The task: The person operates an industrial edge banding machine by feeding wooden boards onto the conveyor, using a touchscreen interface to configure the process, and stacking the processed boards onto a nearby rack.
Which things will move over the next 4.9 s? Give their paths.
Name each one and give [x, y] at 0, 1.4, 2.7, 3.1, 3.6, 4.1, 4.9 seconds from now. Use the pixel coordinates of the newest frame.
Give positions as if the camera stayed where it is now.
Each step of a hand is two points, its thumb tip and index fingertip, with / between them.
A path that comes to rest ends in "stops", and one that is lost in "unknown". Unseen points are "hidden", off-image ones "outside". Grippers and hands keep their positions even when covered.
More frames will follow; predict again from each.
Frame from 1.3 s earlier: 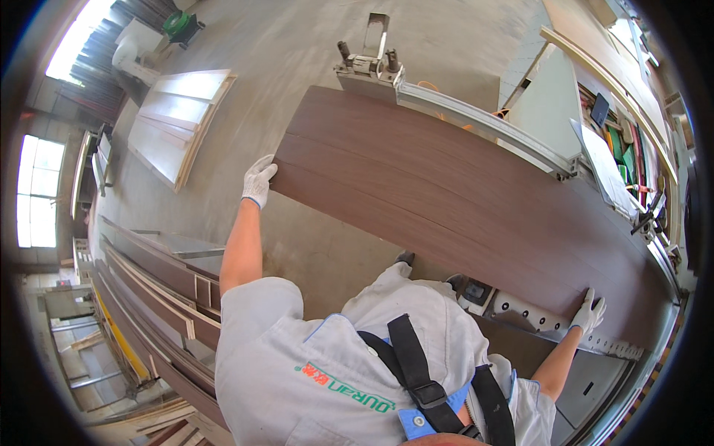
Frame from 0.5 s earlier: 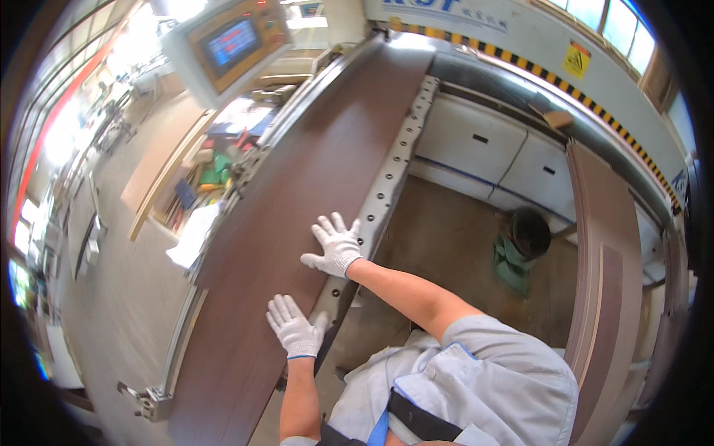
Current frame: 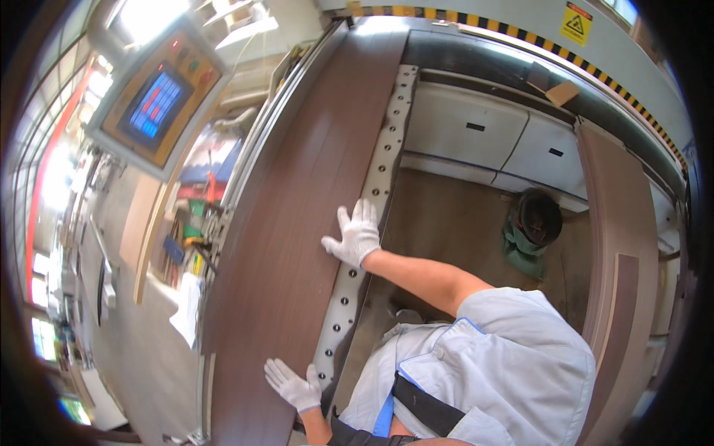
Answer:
bundle of long brown wood strips: [296, 229] [276, 255] [287, 261] [283, 255] stops
left hand: [312, 365]/[275, 361] [347, 255]/[308, 255] unknown
right hand: [327, 240]/[346, 206] [330, 173]/[285, 159] [376, 168]/[337, 147] stops

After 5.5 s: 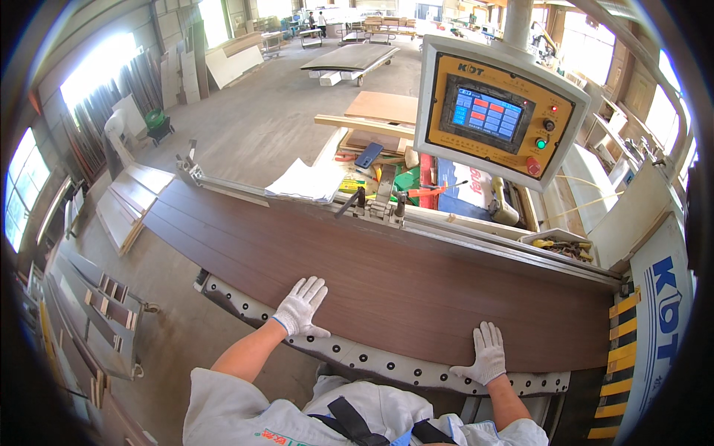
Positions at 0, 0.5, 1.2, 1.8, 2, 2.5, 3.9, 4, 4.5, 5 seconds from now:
bundle of long brown wood strips: [368, 281] [368, 282] [357, 274] [313, 263] [282, 257] [274, 254] [293, 239] [320, 249] [312, 248] [317, 232]
left hand: [328, 333]/[323, 286] [328, 334]/[322, 287] [332, 331]/[327, 288] [247, 275]/[236, 267] [205, 250]/[192, 253] [188, 242]/[199, 250] [200, 211]/[210, 213] [199, 211]/[210, 213] [192, 204]/[206, 204] [214, 189]/[227, 193]
right hand: [454, 369]/[479, 330] [454, 370]/[479, 330] [460, 332]/[486, 301] [374, 289]/[403, 262] [349, 303]/[376, 276] [344, 346]/[365, 308] [354, 286]/[370, 249] [362, 282]/[388, 257] [431, 291]/[428, 290] [422, 257]/[416, 272]

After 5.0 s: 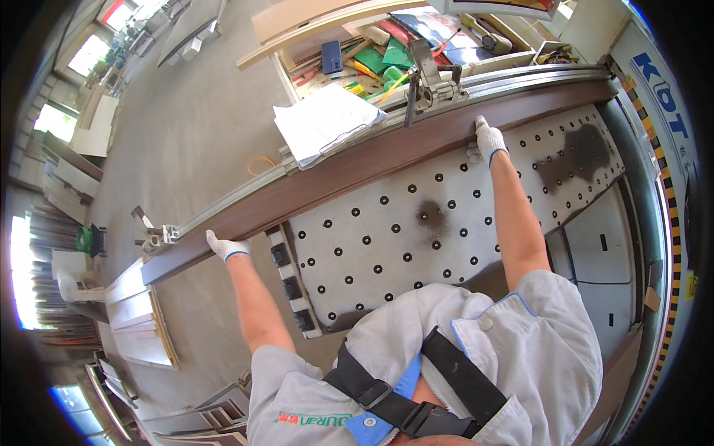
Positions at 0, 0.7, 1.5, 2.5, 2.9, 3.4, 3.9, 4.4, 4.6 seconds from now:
bundle of long brown wood strips: [363, 164] [290, 332] [308, 421] outside [203, 445] outside outside [195, 441] [195, 442]
left hand: [205, 230]/[217, 220] [232, 340]/[238, 326] [282, 370]/[284, 355] [223, 418]/[225, 405] [202, 422]/[205, 413] [214, 417]/[214, 409] [213, 423]/[215, 413] [262, 425]/[261, 421] [269, 429]/[268, 426]
right hand: [475, 115]/[472, 133] [437, 202]/[449, 197] [465, 232]/[460, 224] [389, 303]/[384, 295] [287, 381]/[301, 371] [217, 420]/[226, 412] [229, 403]/[236, 404] [225, 404]/[229, 395] [230, 394]/[236, 385]

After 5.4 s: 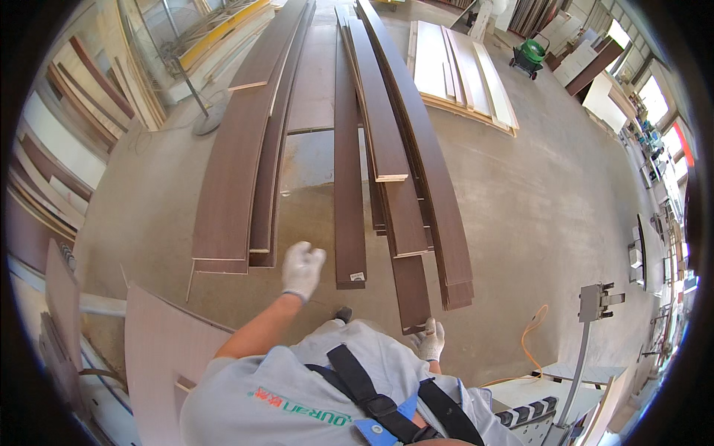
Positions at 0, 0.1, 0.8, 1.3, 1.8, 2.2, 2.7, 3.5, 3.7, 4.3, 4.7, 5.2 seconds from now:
shorter wide brown board: [266, 47] [266, 47] [266, 47] [266, 47] [266, 47] [266, 47] [266, 47] [266, 47] [266, 47] [285, 45] [299, 49] [409, 143]
narrow brown planks with white label: [347, 151] [343, 147] [431, 109] stops
wheeled cart stacked with brown boards: [312, 123] [307, 120] [314, 126] [311, 118] [312, 112] [331, 101] [355, 91] [420, 95] [434, 100] [542, 272] stops
left hand: [312, 250]/[300, 245] [339, 253]/[323, 249] [318, 218]/[300, 203] [207, 217]/[208, 221] [224, 218]/[224, 220] [280, 218]/[266, 222] [353, 212]/[343, 217] [426, 215]/[414, 224] [427, 215]/[415, 223] [316, 102]/[311, 118] [328, 122]/[328, 132] [349, 123]/[358, 132]
right hand: [429, 318]/[427, 315] [423, 312]/[420, 310] [422, 315]/[418, 319] [425, 315]/[419, 318] [452, 300]/[448, 305] [489, 271]/[484, 281] [421, 288]/[427, 290] [450, 231]/[464, 242] [453, 232]/[468, 244] [451, 262]/[467, 269] [360, 191]/[363, 191] [455, 323]/[456, 320]

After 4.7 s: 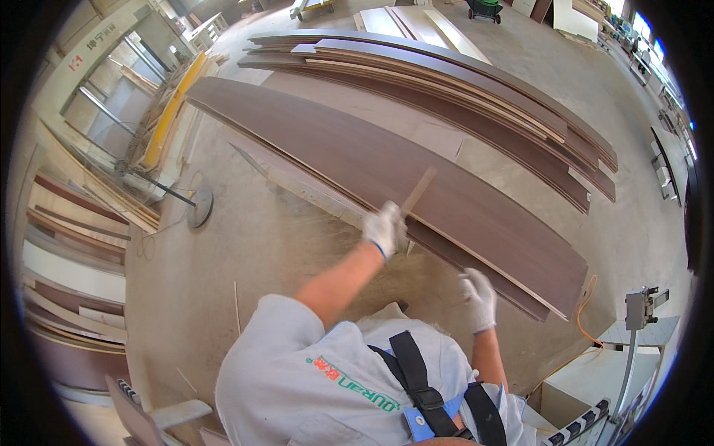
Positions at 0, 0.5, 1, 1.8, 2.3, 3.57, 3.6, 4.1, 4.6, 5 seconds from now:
shorter wide brown board: [318, 145] [558, 262] [634, 368] hidden [589, 435] hidden hidden hidden hidden hidden
left hand: [391, 207]/[396, 219] [419, 202]/[426, 200] [613, 248]/[604, 234] [621, 400]/[626, 392] [589, 445]/outside [624, 389]/[633, 375] stops
right hand: [469, 281]/[468, 275] [570, 343]/[569, 338] [558, 381]/[552, 388] outside outside unknown

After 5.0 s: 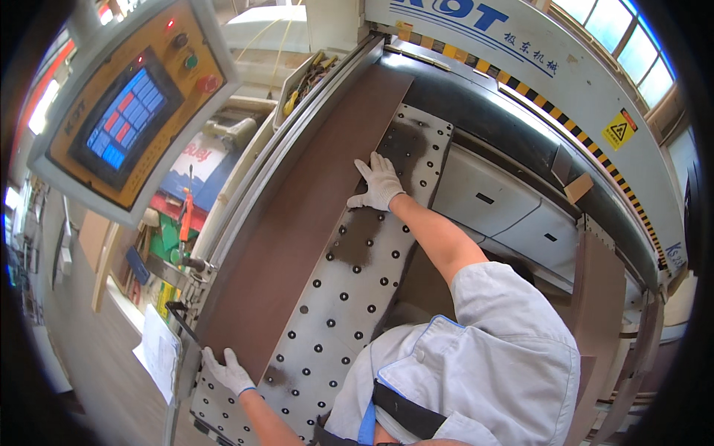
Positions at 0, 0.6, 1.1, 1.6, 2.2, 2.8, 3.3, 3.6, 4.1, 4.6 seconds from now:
shorter wide brown board: [296, 212] [322, 154] [317, 175] [318, 190] stops
clipboard with white papers: [158, 351] [158, 351] [158, 351] [158, 357] [173, 359] stops
left hand: [226, 353]/[207, 349] [236, 312]/[216, 310] [249, 305]/[230, 308] [170, 377]/[186, 367] [208, 372]/[208, 367] [210, 372]/[210, 366] [212, 372]/[214, 364] [228, 371]/[228, 361] [220, 366]/[223, 361] [254, 354]/[251, 352]
right hand: [351, 202]/[360, 158] [367, 161]/[375, 124] [369, 155]/[371, 120] [380, 153]/[391, 126] [372, 177]/[386, 152] [373, 175]/[387, 151] [372, 177]/[387, 154] [364, 185]/[379, 161] [359, 191]/[378, 164] [358, 200]/[364, 173]

